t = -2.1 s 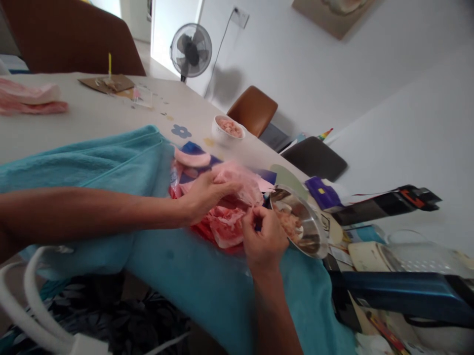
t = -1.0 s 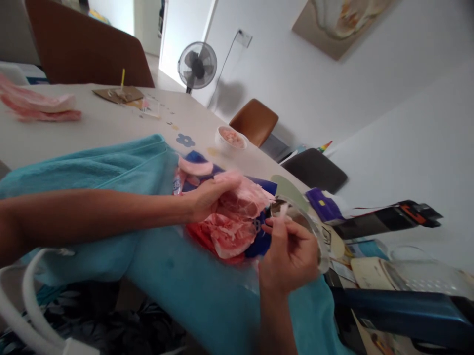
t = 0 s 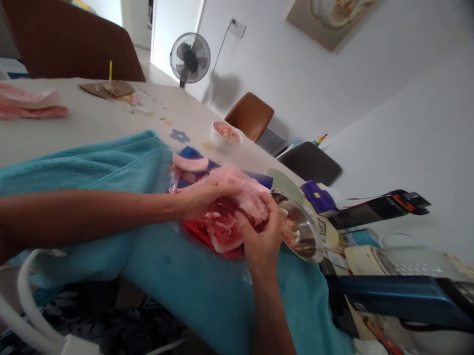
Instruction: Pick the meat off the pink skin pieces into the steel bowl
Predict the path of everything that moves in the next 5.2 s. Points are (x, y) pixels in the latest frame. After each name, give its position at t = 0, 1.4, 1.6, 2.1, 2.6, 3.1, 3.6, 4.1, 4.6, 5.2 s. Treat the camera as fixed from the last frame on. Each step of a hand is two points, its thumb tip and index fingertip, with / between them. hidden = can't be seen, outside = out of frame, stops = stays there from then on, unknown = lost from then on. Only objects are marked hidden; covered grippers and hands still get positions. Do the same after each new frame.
left hand: (244, 192)/(247, 197) (234, 218)/(257, 197) (234, 219)/(243, 194) (237, 220)/(254, 197) (242, 220)/(255, 205) (242, 219)/(254, 204) (236, 211)/(247, 199) (236, 214)/(250, 208) (239, 184)/(237, 192) (238, 163)/(234, 171)
right hand: (240, 211)/(263, 192) (240, 213)/(256, 192) (240, 214)/(254, 192) (242, 214)/(252, 198) (241, 220)/(247, 196) (242, 217)/(241, 193) (246, 215)/(242, 220) (244, 218)/(244, 224) (247, 225)/(247, 233) (257, 204)/(259, 204)

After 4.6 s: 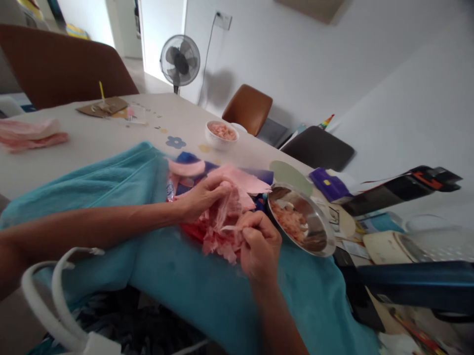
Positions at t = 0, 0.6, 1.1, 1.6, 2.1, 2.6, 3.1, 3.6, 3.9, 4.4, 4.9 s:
large pink skin piece with flesh: (233, 190) (230, 186) (231, 184) (230, 186) (230, 186) (231, 186) (229, 187) (231, 188) (230, 185) (229, 184) (226, 179)
left hand: (233, 185)/(233, 193) (228, 164)/(227, 172) (228, 175)/(228, 175) (234, 189)/(232, 188) (232, 201)/(233, 198) (232, 198)/(232, 196) (227, 190)/(215, 193) (220, 170)/(211, 180) (213, 163)/(211, 170) (206, 156)/(204, 164) (206, 152)/(202, 159)
right hand: (243, 227)/(243, 234) (254, 203)/(257, 202) (225, 205)/(221, 199) (225, 209)/(222, 214) (225, 212)/(222, 217) (225, 215)/(225, 220) (224, 227)/(222, 235) (246, 208)/(243, 213) (230, 231)/(234, 207) (211, 235)/(204, 238) (225, 184)/(220, 184)

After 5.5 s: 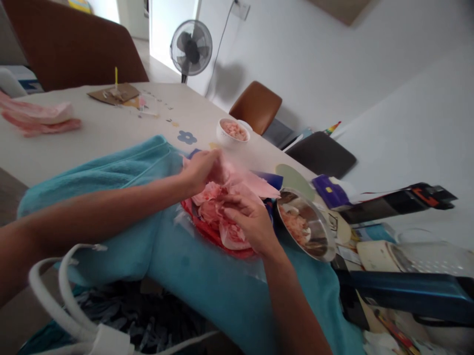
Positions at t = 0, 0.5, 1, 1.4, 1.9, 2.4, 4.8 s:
large pink skin piece with flesh: (241, 182) (241, 181) (246, 187) (244, 190) stops
left hand: (223, 154)/(221, 159) (227, 156)/(225, 163) (242, 169)/(232, 177) (247, 181)/(241, 181) (245, 191)/(243, 178) (246, 208)/(251, 180) (243, 212)/(244, 203)
right hand: (230, 205)/(225, 195) (236, 204)/(227, 200) (250, 203)/(247, 189) (248, 207)/(247, 197) (244, 212)/(255, 192) (240, 214)/(257, 199) (237, 218)/(243, 209)

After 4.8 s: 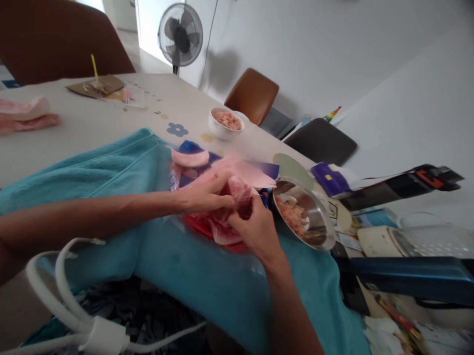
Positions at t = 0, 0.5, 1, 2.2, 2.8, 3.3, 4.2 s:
small pink piece of flesh and membrane: hidden hidden hidden hidden hidden (239, 198) (271, 203)
right hand: (230, 210)/(236, 200) (235, 206)/(238, 203) (232, 207)/(235, 192) (229, 201)/(233, 190) (229, 199)/(235, 190) (238, 198)/(238, 180) (251, 200)/(258, 201)

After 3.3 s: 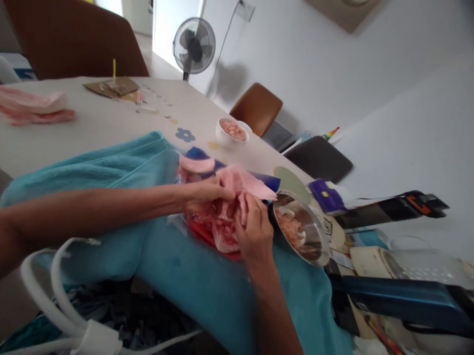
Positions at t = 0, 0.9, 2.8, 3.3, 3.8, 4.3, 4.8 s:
large pink skin piece with flesh: (237, 187) (237, 189) hidden (249, 183) stops
small pink piece of flesh and membrane: (242, 208) (273, 216) (298, 217) (279, 210) (273, 199) (269, 205) (259, 202)
left hand: (233, 202)/(236, 195) (229, 204)/(236, 209) unknown
right hand: (241, 208)/(243, 191) (254, 211)/(260, 212) (311, 213)/(298, 213) (288, 216)/(281, 209) (275, 213)/(273, 200) (284, 213)/(278, 213) (264, 213)/(262, 208)

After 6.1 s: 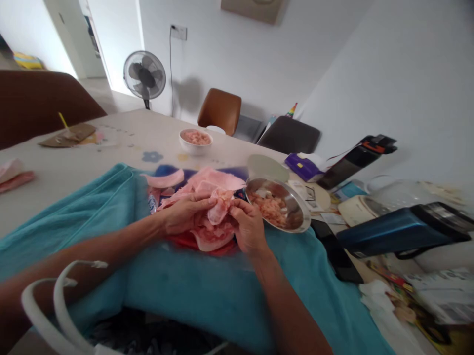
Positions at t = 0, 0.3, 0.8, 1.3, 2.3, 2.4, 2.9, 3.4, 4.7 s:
left hand: (219, 201)/(222, 204) (217, 199)/(220, 203) (217, 201)/(219, 201) (216, 196)/(217, 202) (217, 196)/(216, 200) (219, 200)/(214, 207) (219, 203)/(214, 211) (221, 203)/(214, 214) (218, 195)/(216, 207)
right hand: (228, 207)/(228, 209) (227, 207)/(226, 207) (223, 211)/(226, 210) (225, 210)/(225, 207) (224, 207)/(223, 206) (224, 205)/(223, 204) (222, 208)/(224, 212) (224, 209)/(228, 215) (223, 211)/(230, 220)

